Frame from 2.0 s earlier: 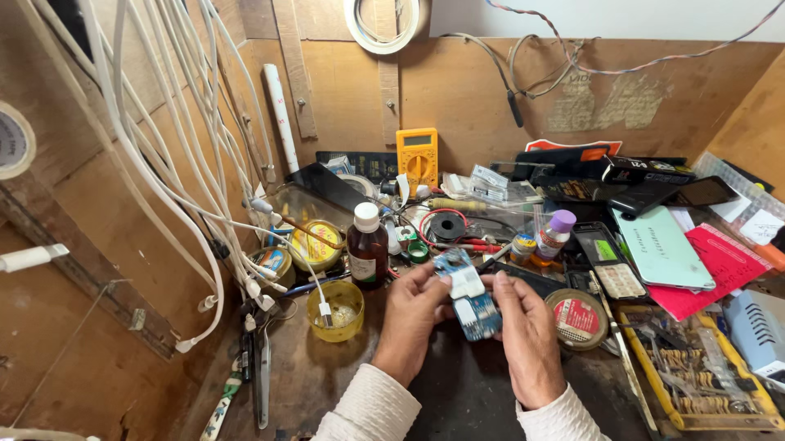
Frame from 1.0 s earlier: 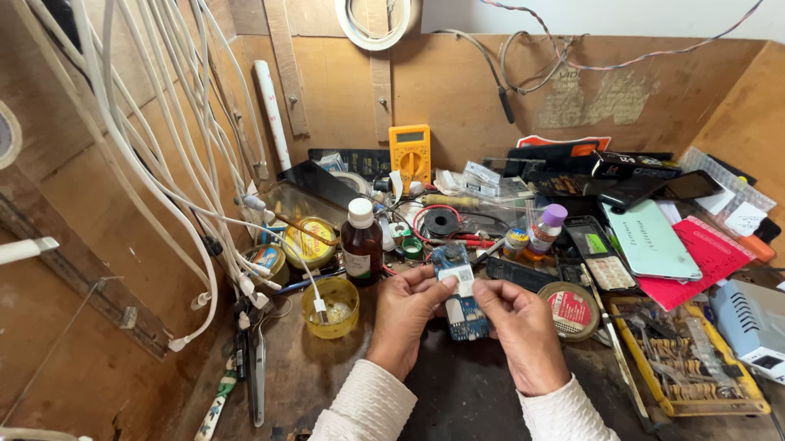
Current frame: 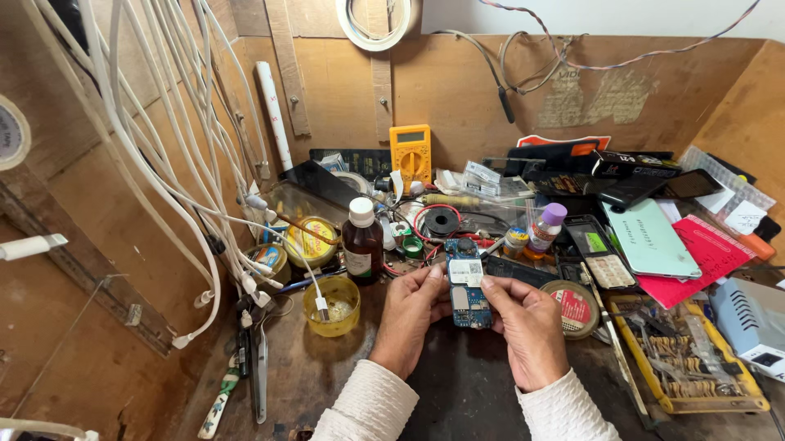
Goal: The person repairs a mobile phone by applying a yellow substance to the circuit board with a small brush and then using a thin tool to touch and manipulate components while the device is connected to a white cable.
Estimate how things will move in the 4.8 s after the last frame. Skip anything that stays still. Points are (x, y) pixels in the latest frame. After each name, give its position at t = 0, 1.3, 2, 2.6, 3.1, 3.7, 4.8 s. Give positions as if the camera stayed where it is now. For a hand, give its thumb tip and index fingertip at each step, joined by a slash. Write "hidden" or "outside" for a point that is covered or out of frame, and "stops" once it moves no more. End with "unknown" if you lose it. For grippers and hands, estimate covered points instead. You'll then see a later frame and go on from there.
left hand: (439, 267)/(460, 266) (458, 275)/(459, 269) (464, 283)/(467, 275) (466, 284)/(467, 274) (464, 285)/(468, 273) (439, 262)/(450, 266) (428, 264)/(444, 261)
right hand: (489, 283)/(480, 281) (478, 288)/(481, 277) (482, 281)/(480, 269) (486, 281)/(482, 268) (487, 281)/(486, 269) (470, 280)/(479, 259) (451, 295)/(464, 268)

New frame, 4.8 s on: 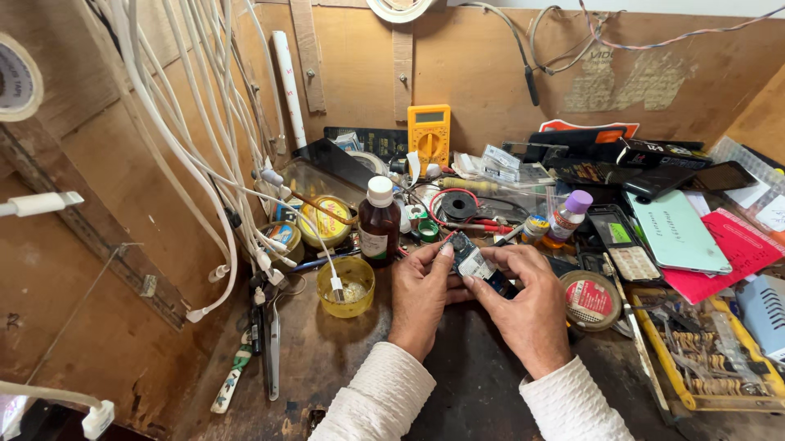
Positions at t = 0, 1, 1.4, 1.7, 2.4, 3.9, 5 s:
blue phone circuit board with screen and keypad: (478, 269) (483, 277) (482, 294) (489, 289) (478, 279) (486, 249) (482, 256)
left hand: (447, 247)/(464, 245) (445, 241)/(463, 250) (459, 247)/(470, 253) (479, 269)/(479, 269) (469, 261)/(473, 263) (454, 237)/(460, 225) (456, 240)/(463, 227)
right hand: (470, 280)/(485, 253) (512, 264)/(505, 252) (495, 280)/(485, 284) (503, 275)/(496, 280) (502, 269)/(486, 275) (489, 262)/(499, 235) (489, 268)/(494, 254)

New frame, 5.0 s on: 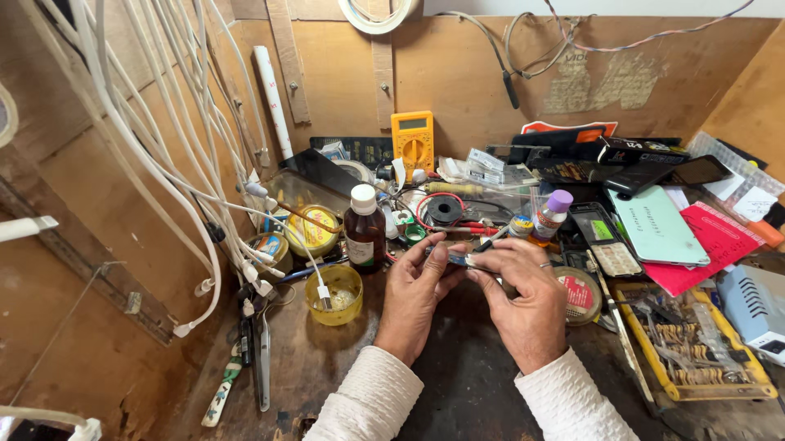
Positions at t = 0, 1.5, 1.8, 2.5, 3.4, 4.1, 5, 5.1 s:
blue phone circuit board with screen and keypad: (466, 261) (467, 271) (471, 262) (455, 325) (482, 273) (483, 272) (463, 272) (463, 273)
left hand: (440, 246)/(447, 233) (462, 259)/(451, 237) (442, 247)/(439, 226) (441, 253)/(451, 243) (465, 270)/(470, 258) (467, 263)/(471, 258) (447, 254)/(454, 254) (449, 257)/(455, 257)
right hand: (473, 272)/(477, 259) (471, 278)/(472, 270) (476, 273)/(486, 255) (484, 266)/(469, 268) (485, 272)/(484, 256) (481, 269)/(481, 259) (481, 274)/(475, 273) (481, 275)/(473, 275)

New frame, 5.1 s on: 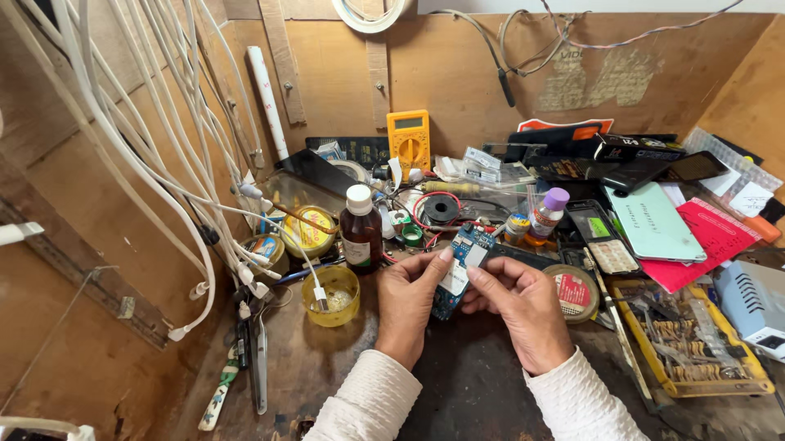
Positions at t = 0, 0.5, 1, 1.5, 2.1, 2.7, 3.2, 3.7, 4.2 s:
blue phone circuit board with screen and keypad: (460, 272) (482, 249) (457, 246) (452, 261) (447, 265) (455, 273) (447, 270) (458, 269) (455, 258)
left hand: (446, 256)/(452, 255) (477, 267)/(457, 223) (408, 230)/(434, 224) (414, 236)/(448, 226) (411, 240)/(448, 231) (423, 242)/(453, 240) (410, 242)/(431, 225) (421, 242)/(446, 242) (432, 249)/(441, 235)
right hand: (477, 273)/(470, 274) (505, 262)/(493, 261) (521, 247)/(506, 244) (463, 282)/(473, 254) (461, 289)/(499, 252) (456, 293)/(488, 255) (439, 315)/(473, 257) (444, 300)/(479, 254) (459, 273)/(465, 260)

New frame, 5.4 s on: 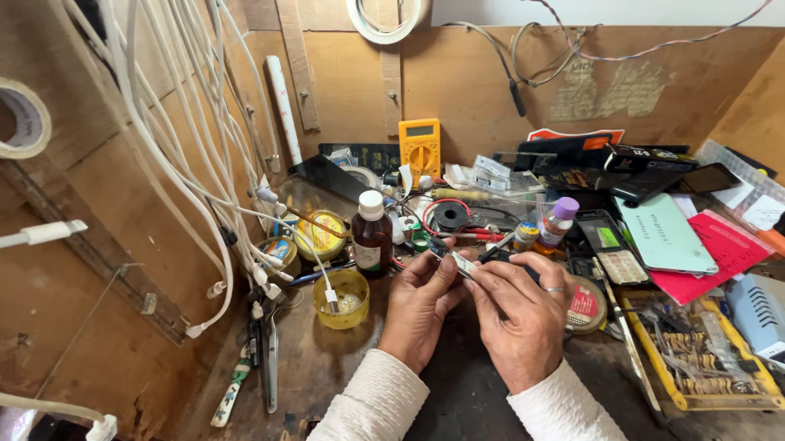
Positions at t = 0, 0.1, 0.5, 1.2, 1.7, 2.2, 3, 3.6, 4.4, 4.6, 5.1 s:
left hand: (447, 259)/(451, 241) (447, 259)/(451, 240) (445, 258)/(450, 243) (446, 260)/(450, 246) (443, 259)/(449, 243) (437, 253)/(450, 243) (420, 247)/(451, 247) (424, 246)/(453, 247) (422, 250)/(452, 248) (431, 248)/(457, 247) (436, 252)/(439, 259)
right hand: (473, 282)/(475, 269) (472, 282)/(473, 268) (470, 281)/(474, 269) (470, 281)/(474, 266) (442, 307)/(463, 250) (449, 304)/(465, 255) (502, 285)/(504, 244) (455, 308)/(488, 255) (469, 303)/(503, 250) (484, 297)/(490, 251) (517, 265)/(497, 260)

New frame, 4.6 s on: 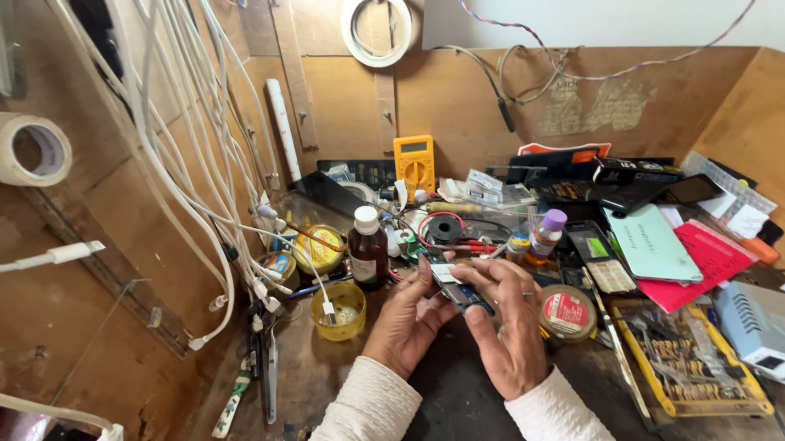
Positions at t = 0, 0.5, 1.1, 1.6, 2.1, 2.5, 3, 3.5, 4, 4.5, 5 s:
blue phone circuit board with screen and keypad: (455, 283) (451, 271) (468, 280) (457, 283) (450, 316) (454, 307) (406, 357) outside stops
left hand: (421, 259)/(447, 258) (427, 262)/(431, 269) (461, 285)/(448, 274) (451, 285)/(433, 263) (435, 310)/(418, 295) outside outside (34, 391)/outside outside outside (13, 398)/outside
right hand: (470, 305)/(477, 261) (504, 273)/(486, 269) (493, 282)/(487, 281) (482, 287)/(478, 295) (490, 292)/(495, 301) (477, 283)/(488, 295) (325, 391)/(330, 372) outside outside outside outside

